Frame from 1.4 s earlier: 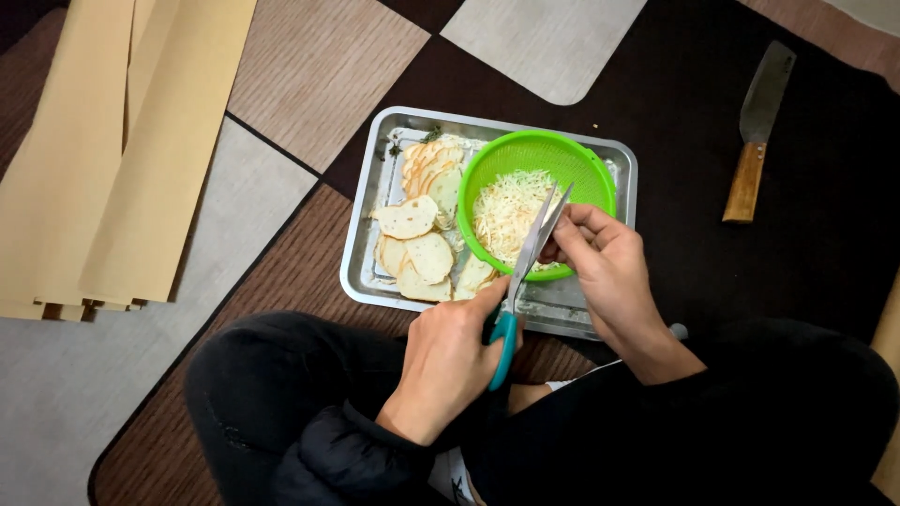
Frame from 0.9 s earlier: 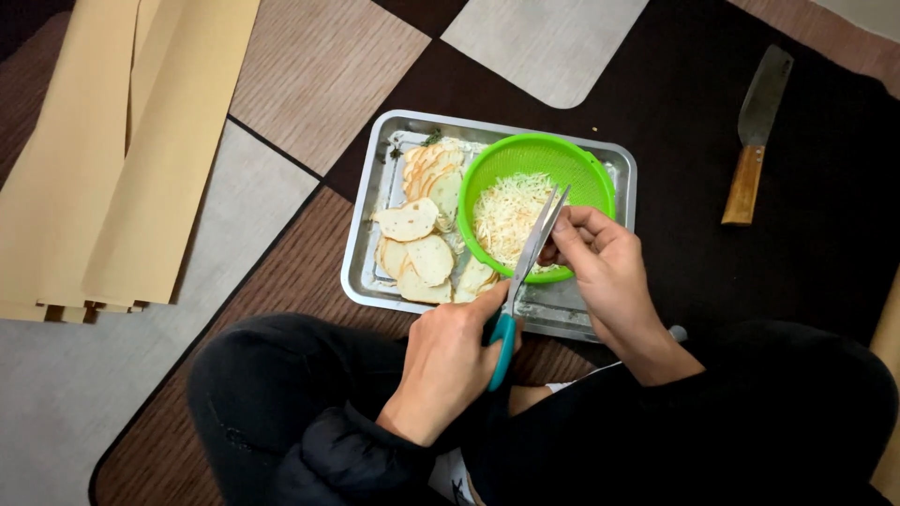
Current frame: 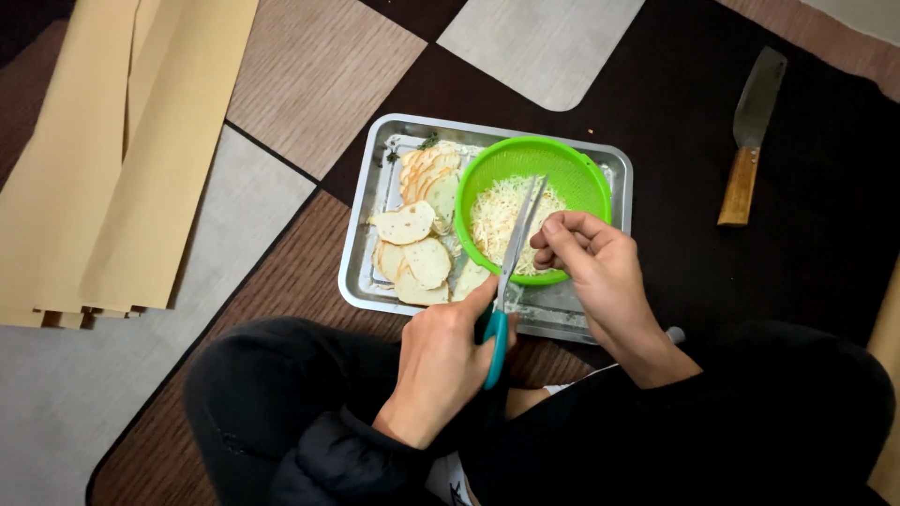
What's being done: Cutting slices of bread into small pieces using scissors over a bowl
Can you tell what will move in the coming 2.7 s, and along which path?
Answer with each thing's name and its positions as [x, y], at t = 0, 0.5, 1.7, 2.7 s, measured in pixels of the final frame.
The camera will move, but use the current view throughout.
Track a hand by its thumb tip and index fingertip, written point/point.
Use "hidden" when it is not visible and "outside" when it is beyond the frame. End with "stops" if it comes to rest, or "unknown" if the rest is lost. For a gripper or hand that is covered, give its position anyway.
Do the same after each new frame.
left hand: [507, 329]/[498, 282] [509, 336]/[506, 294] [509, 340]/[508, 297] [504, 342]/[512, 308]

